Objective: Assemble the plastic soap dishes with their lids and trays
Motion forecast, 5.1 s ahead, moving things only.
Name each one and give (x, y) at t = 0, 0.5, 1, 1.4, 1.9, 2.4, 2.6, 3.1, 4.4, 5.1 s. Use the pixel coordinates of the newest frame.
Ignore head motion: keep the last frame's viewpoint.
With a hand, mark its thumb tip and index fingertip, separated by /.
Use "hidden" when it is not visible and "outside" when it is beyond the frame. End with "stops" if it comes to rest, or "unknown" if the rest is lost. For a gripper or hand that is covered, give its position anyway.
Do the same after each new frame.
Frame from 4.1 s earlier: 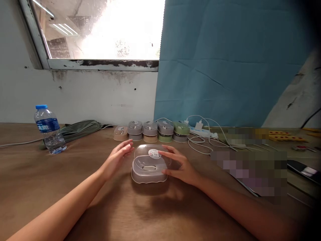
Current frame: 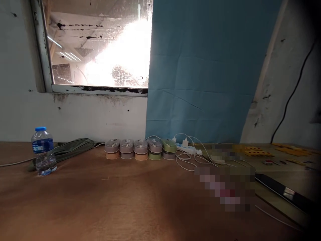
clear plastic soap dish lid: (112, 143) (112, 143) (110, 151) (108, 160) (129, 176) (110, 174) (111, 177) (91, 169) (86, 170) (86, 170)
gray slotted soap dish body: (112, 148) (112, 148) (110, 156) (108, 166) (129, 187) (133, 187) (134, 188) (134, 187) (127, 169) (100, 150)
cream soap dish tray: hidden hidden hidden hidden hidden (134, 185) (134, 185) (135, 185) (134, 194) (135, 193)

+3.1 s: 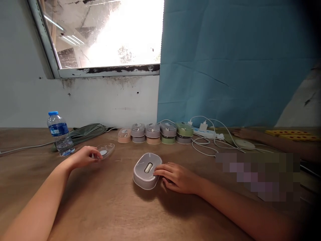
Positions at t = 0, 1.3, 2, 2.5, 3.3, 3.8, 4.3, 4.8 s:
clear plastic soap dish lid: (104, 152) (100, 152) (100, 152) (102, 149) (95, 148) stops
gray slotted soap dish body: (147, 170) (139, 152) (111, 135) (109, 135) stops
cream soap dish tray: (148, 168) (149, 176) (149, 174) (149, 175) (150, 175) (152, 178) (155, 163) (144, 156)
clear plastic soap dish lid: (124, 133) (124, 133) (124, 133) (124, 133) (125, 132) (121, 140) (129, 165) (130, 164)
pink slotted soap dish body: (124, 137) (124, 137) (124, 137) (124, 137) (125, 137) (122, 144) (130, 171) (130, 171)
left hand: (101, 160)/(102, 161) (136, 160)/(138, 153) (110, 140)/(111, 137) (107, 155)/(95, 142) (125, 144)/(119, 132) (122, 149)/(122, 142) (134, 180)/(139, 163) (138, 174)/(141, 176)
right hand: (164, 178)/(153, 175) (163, 183)/(155, 182) (163, 185)/(155, 184) (163, 185)/(155, 184) (163, 186)/(156, 185) (163, 189)/(159, 189) (164, 177)/(157, 175) (167, 179)/(158, 169)

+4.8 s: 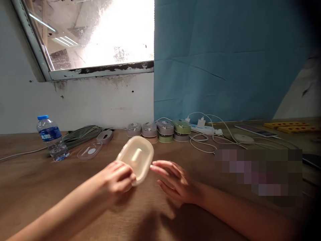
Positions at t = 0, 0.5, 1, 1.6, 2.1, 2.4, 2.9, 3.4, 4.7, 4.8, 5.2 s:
cream soap dish tray: (135, 159) (119, 139) (118, 137) stops
clear plastic soap dish lid: (124, 167) (125, 167) (125, 167) (125, 167) (132, 168) (136, 163) (129, 156) (97, 142) (90, 150) stops
pink slotted soap dish body: (125, 174) (125, 173) (125, 173) (125, 173) (133, 175) (142, 181) (144, 180) (144, 180) (147, 173) (146, 172) (141, 166)
cream soap dish tray: hidden hidden hidden hidden hidden (143, 177) (145, 176) (145, 176) (148, 170) (147, 169) (150, 176)
left hand: (130, 179)/(134, 180) (121, 143)/(121, 144) (117, 142)/(119, 142) (120, 139)/(120, 137) (132, 185)/(136, 156) (134, 164)/(138, 157) (123, 162)/(126, 159) (101, 150)/(103, 151) (147, 191)/(152, 181) (145, 187)/(149, 180) (137, 177)/(139, 178)
right hand: (162, 182)/(152, 172) (162, 186)/(150, 179) (162, 187)/(153, 184) (162, 187)/(154, 186) (163, 184)/(149, 176) (161, 183)/(148, 179) (161, 183)/(151, 183) (162, 183)/(151, 182) (164, 184)/(154, 179) (163, 183)/(153, 177) (163, 183)/(156, 181)

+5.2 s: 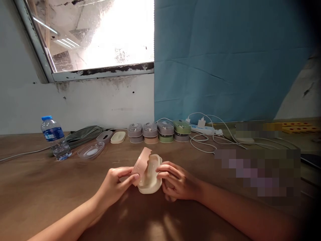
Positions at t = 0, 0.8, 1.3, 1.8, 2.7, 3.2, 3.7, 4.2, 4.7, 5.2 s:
pink slotted soap dish body: (141, 165) (105, 134) stops
cream soap dish tray: (150, 175) (146, 176) (131, 163) (116, 127) (118, 135) stops
clear plastic soap dish lid: (135, 127) (135, 127) (135, 127) (135, 127) (135, 128) (135, 161) (127, 155) (123, 157) (91, 151) (91, 149)
gray slotted soap dish body: (135, 132) (135, 132) (135, 132) (135, 132) (135, 132) (135, 167) (140, 173) (141, 173) stops
cream soap dish tray: hidden hidden hidden hidden hidden hidden (138, 169) (140, 169) (141, 170) (142, 176)
left hand: (138, 175)/(139, 177) (104, 139)/(105, 137) (135, 185)/(138, 184) (116, 132)/(114, 133) (138, 130)/(134, 123) (133, 178)/(135, 149) (121, 153)/(120, 145) (117, 164)/(120, 166) (85, 156)/(90, 156) (141, 199)/(150, 174)
right hand: (163, 181)/(156, 179) (157, 194)/(146, 185) (143, 176)/(135, 173) (158, 176)/(154, 178) (159, 178)/(154, 177) (156, 180)/(146, 175) (153, 180)/(143, 176) (154, 180)/(145, 177) (155, 180)/(145, 178) (154, 180)/(150, 178)

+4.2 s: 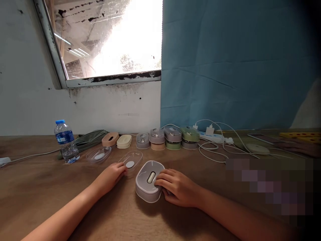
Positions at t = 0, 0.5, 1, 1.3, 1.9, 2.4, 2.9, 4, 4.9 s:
clear plastic soap dish lid: (130, 163) (99, 155) stops
gray slotted soap dish body: (150, 181) (150, 181) (152, 179) (148, 173) (111, 135) (113, 137) (114, 135) (110, 137) (110, 137)
cream soap dish tray: (151, 177) (152, 178) (153, 185) (154, 190) (151, 180) (150, 178) (150, 178) (128, 134) (125, 139)
clear plastic soap dish lid: (143, 138) (143, 138) (143, 138) (143, 138) (143, 138) (143, 138) (143, 138) (143, 138) (142, 155)
gray slotted soap dish body: (143, 143) (143, 143) (143, 143) (143, 143) (143, 143) (143, 143) (143, 143) (143, 143) (142, 161)
left hand: (126, 170)/(128, 173) (94, 160)/(98, 161) (152, 209)/(161, 183) (153, 185)/(157, 171) (116, 138)/(117, 135) (115, 140)/(115, 137) (120, 138)/(119, 133) (129, 137)/(128, 141) (144, 166)/(145, 155)
right hand: (164, 190)/(154, 186) (165, 190)/(155, 186) (164, 190)/(160, 187) (164, 190)/(158, 188) (165, 192)/(160, 192) (163, 188)/(158, 189) (164, 189)/(158, 188) (168, 184)/(163, 184) (168, 188)/(158, 183)

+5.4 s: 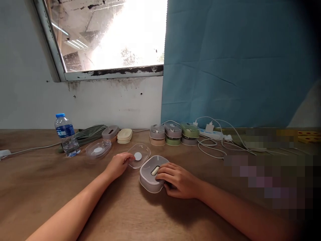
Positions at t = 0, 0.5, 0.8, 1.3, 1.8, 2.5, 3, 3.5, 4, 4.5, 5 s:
clear plastic soap dish lid: (138, 156) (137, 158) (111, 136) (101, 147) stops
gray slotted soap dish body: (154, 173) (154, 174) (154, 173) (154, 173) (154, 174) (152, 162) (144, 153) (134, 142) (127, 150) (120, 148) (119, 150)
left hand: (129, 158)/(136, 158) (137, 166)/(139, 169) (112, 147)/(114, 147) (95, 154)/(100, 153) (142, 184)/(147, 164) (156, 170)/(158, 165) (144, 154)/(146, 160) (137, 148)/(135, 144) (128, 156)/(127, 154) (124, 157)/(124, 152) (99, 155)/(93, 142)
right hand: (167, 184)/(156, 180) (167, 184)/(156, 180) (167, 184)/(156, 180) (167, 184)/(156, 180) (168, 183)/(157, 179) (168, 178)/(158, 174) (167, 179)/(160, 178) (166, 180)/(160, 180) (166, 180)/(160, 180) (166, 180)/(160, 180) (169, 178)/(164, 180)

